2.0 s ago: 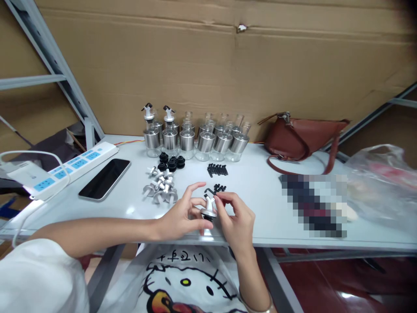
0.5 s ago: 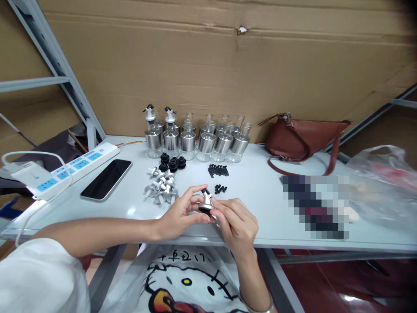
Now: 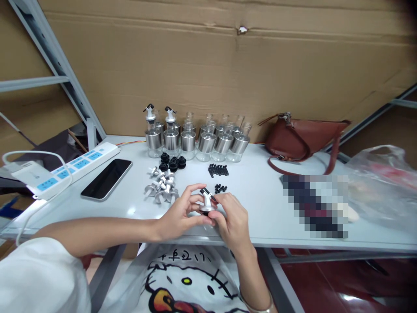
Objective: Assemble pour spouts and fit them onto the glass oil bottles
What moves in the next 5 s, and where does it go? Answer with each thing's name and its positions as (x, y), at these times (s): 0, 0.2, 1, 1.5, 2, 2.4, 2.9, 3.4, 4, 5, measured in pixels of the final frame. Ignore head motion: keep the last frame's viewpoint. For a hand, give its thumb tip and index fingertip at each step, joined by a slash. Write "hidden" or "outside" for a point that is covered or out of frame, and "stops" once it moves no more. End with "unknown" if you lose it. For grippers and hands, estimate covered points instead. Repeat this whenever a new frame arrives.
silver pour spout with black lever and stopper: (207, 203) (210, 208) (215, 207) (216, 215) (216, 215) (216, 214) (216, 214) (219, 214) (233, 215) (226, 213)
left hand: (212, 222)/(207, 189) (211, 226)/(208, 188) (207, 208)/(199, 198) (209, 211)/(198, 204) (207, 211)/(198, 206) (209, 212)/(204, 200) (207, 213)/(207, 205) (210, 217)/(212, 201) (224, 204)/(235, 198) (173, 100)/(170, 109)
right hand: (211, 211)/(209, 208) (220, 211)/(211, 214) (213, 212)/(213, 204) (210, 220)/(214, 208) (204, 214)/(216, 207) (205, 212)/(218, 209) (205, 213)/(216, 208) (211, 211)/(217, 212) (225, 209)/(226, 194) (216, 210)/(211, 194)

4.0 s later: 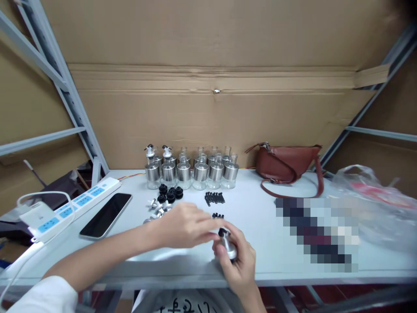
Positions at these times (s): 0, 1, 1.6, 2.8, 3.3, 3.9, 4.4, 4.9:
silver pour spout with black lever and stopper: (227, 244) (220, 244) stops
glass oil bottle with steel sleeve: (158, 164) (158, 164) (158, 164) (158, 161) (143, 109) (133, 162) (142, 168) (149, 176)
glass oil bottle with steel sleeve: (172, 163) (172, 163) (172, 163) (172, 158) (161, 113) (155, 166) (159, 167) (167, 172)
steel-sleeved glass bottle with pour spout: (168, 173) (168, 173) (168, 173) (168, 173) (168, 173) (168, 173) (168, 173) (171, 165)
left hand: (216, 233)/(226, 226) (170, 140)/(167, 146) (180, 140)/(171, 152) (175, 151)/(167, 152) (158, 90)/(149, 96) (160, 145)/(147, 151) (161, 152)/(154, 159) (170, 157)/(161, 165)
right hand: (219, 239)/(218, 223) (211, 241)/(205, 224) stops

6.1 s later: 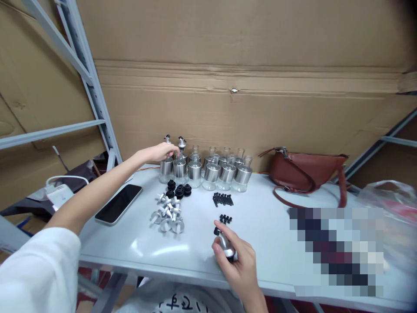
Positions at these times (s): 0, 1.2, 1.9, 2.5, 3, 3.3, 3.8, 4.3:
silver pour spout with black lever and stopper: (225, 245) (265, 246) (240, 198) (220, 195) (222, 195) (224, 196) (227, 200) (224, 203)
glass oil bottle with steel sleeve: (166, 170) (220, 238) (209, 228) (208, 233) (209, 233) (210, 233) (211, 237) (213, 238)
left hand: (166, 157)/(177, 158) (217, 256)/(243, 257) (215, 231)/(236, 195) (215, 218)/(222, 193) (216, 221)/(227, 193) (217, 222)/(225, 200) (217, 224)/(223, 208) (219, 223)/(214, 219)
right hand: (216, 241)/(213, 225) (269, 255)/(278, 233) (222, 217)/(241, 190) (212, 215)/(220, 184) (217, 214)/(223, 184) (218, 216)/(223, 190) (218, 220)/(224, 203) (222, 220)/(218, 215)

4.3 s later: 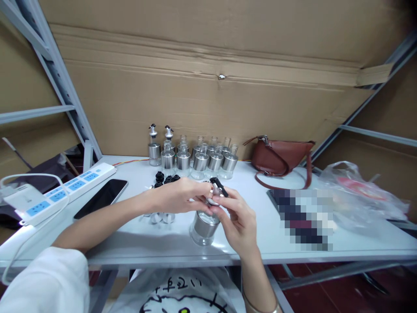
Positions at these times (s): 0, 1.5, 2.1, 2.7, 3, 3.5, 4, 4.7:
silver pour spout with black lever and stopper: (216, 190) (150, 135) stops
glass oil bottle with steel sleeve: (205, 224) (153, 159) stops
silver pour spout body: hidden hidden hidden hidden (152, 189) (157, 181) (200, 215) (200, 222)
left hand: (211, 210)/(205, 206) (155, 146)/(149, 133) (151, 147)/(146, 140) (146, 194)/(156, 183) (150, 194)/(156, 183) (150, 182)/(157, 174) (199, 212)/(198, 213) (205, 235)/(207, 224)
right hand: (214, 206)/(210, 202) (226, 218)/(226, 209) (223, 217)/(219, 212) (222, 217)/(217, 215) (222, 217)/(217, 215) (222, 217)/(217, 215) (206, 221)/(203, 216) (205, 225)/(203, 225)

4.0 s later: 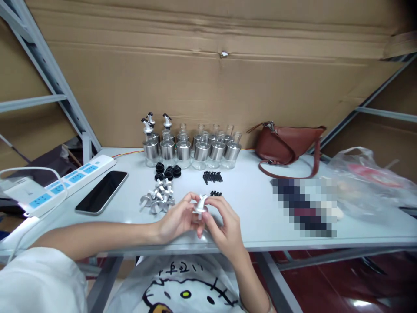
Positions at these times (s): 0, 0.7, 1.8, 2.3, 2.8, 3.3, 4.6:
silver pour spout body: (200, 206) (200, 213) (202, 210) (202, 213) (202, 215) (202, 216) (198, 210)
left hand: (199, 203)/(198, 204) (206, 225)/(207, 214) (207, 222)/(204, 213) (208, 224)/(204, 216) (208, 228)/(202, 220) (207, 230)/(204, 220) (210, 219)/(204, 213)
right hand: (206, 211)/(203, 207) (205, 215)/(203, 215) (210, 211)/(204, 211) (216, 204)/(210, 202) (217, 206)/(206, 200) (215, 207)/(207, 201) (215, 207)/(208, 206)

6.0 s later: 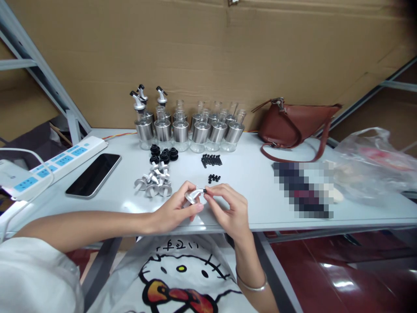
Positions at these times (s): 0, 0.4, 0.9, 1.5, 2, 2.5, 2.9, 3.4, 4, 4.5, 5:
silver pour spout body: (193, 197) (192, 198) (193, 201) (194, 203) (200, 213) (202, 201) (200, 200) (200, 199) (200, 199) (205, 186) (207, 191)
small black spout cap: (205, 191) (204, 192) (206, 194) (206, 197) (210, 196) (213, 195) (211, 195) (212, 196) (212, 195) hidden hidden
black ribbed spout stopper: hidden hidden hidden hidden hidden hidden hidden hidden (156, 158) (168, 159) (190, 190)
left hand: (205, 203)/(196, 199) (204, 207)/(193, 201) (206, 212)/(197, 202) (205, 211)/(196, 203) (208, 226)/(199, 213) (171, 154)/(169, 155) (159, 147)/(157, 151) (162, 150)/(158, 153) (156, 150)/(156, 153) (168, 151)/(165, 157) (178, 192)/(178, 196)
right hand: (207, 194)/(202, 195) (205, 196)/(202, 197) (211, 196)/(205, 188) (208, 198)/(203, 206) (207, 205)/(209, 216) (211, 196)/(203, 199) (209, 195)/(202, 200) (209, 196)/(203, 201) (209, 196)/(201, 197) (212, 194)/(212, 182) (218, 194)/(211, 189)

